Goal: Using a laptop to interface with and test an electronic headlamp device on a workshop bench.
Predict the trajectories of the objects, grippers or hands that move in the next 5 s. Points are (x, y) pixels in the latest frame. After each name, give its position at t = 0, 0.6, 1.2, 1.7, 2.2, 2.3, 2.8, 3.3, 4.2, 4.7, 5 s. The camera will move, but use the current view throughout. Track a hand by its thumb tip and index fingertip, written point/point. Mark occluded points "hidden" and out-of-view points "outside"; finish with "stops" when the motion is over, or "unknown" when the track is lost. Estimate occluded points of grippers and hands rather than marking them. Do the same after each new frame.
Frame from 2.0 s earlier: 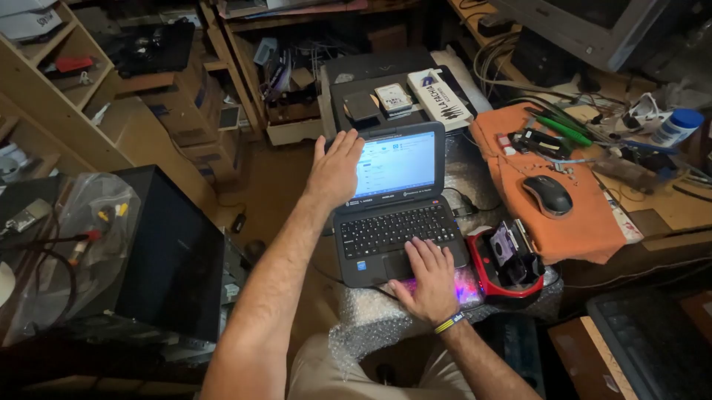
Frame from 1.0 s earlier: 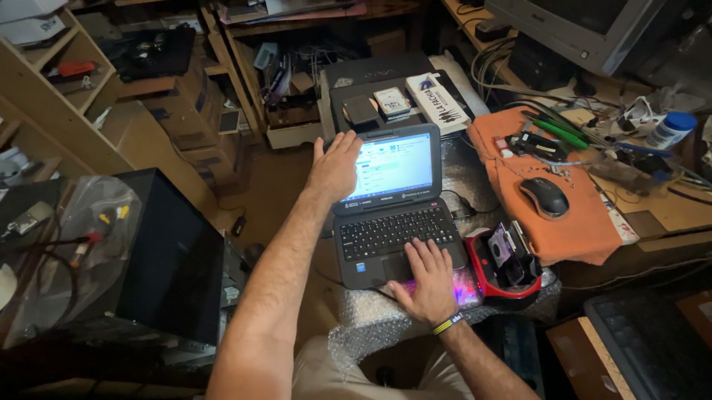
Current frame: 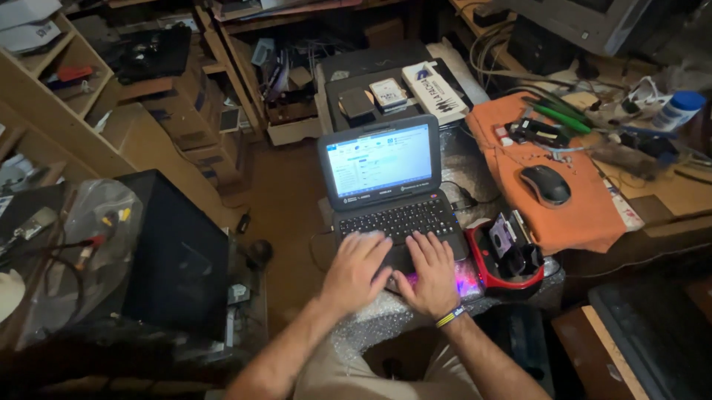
left hand: (392, 271)/(393, 241) (389, 319)/(381, 282) stops
right hand: (393, 273)/(408, 237) (395, 274)/(405, 240) (390, 279)/(397, 247) (390, 281)/(397, 248) (389, 283)/(394, 252) (389, 282)/(394, 250) (389, 286)/(392, 252) (389, 284)/(395, 251) stops

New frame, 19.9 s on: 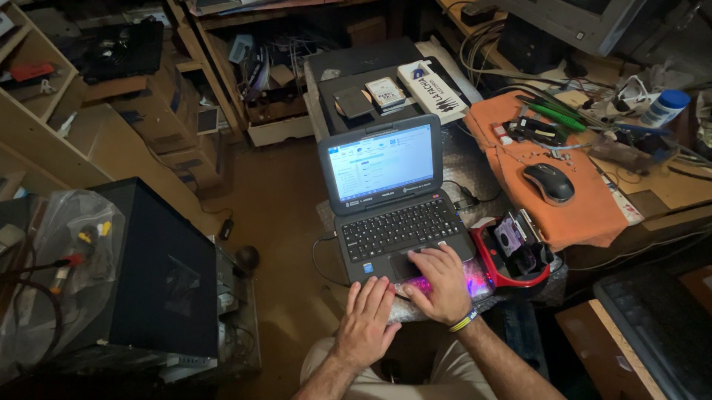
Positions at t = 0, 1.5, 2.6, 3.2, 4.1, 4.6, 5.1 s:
left hand: (399, 326)/(394, 287) (398, 320)/(394, 304) (413, 329)/(411, 304) (411, 325)/(408, 310) (414, 330)/(409, 312) stops
right hand: (405, 286)/(409, 255) (419, 315)/(422, 293) (414, 328)/(418, 294) (413, 330)/(417, 295) (415, 326)/(417, 293) (410, 334)/(418, 289) (405, 332)/(417, 287)

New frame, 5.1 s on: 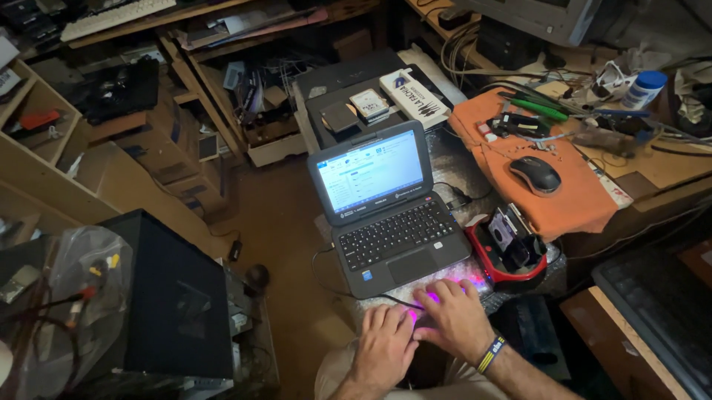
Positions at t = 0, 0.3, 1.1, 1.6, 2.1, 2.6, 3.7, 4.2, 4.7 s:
left hand: (418, 340)/(413, 316) (419, 338)/(412, 314) (419, 341)/(415, 312) (392, 375)/(380, 349) unknown

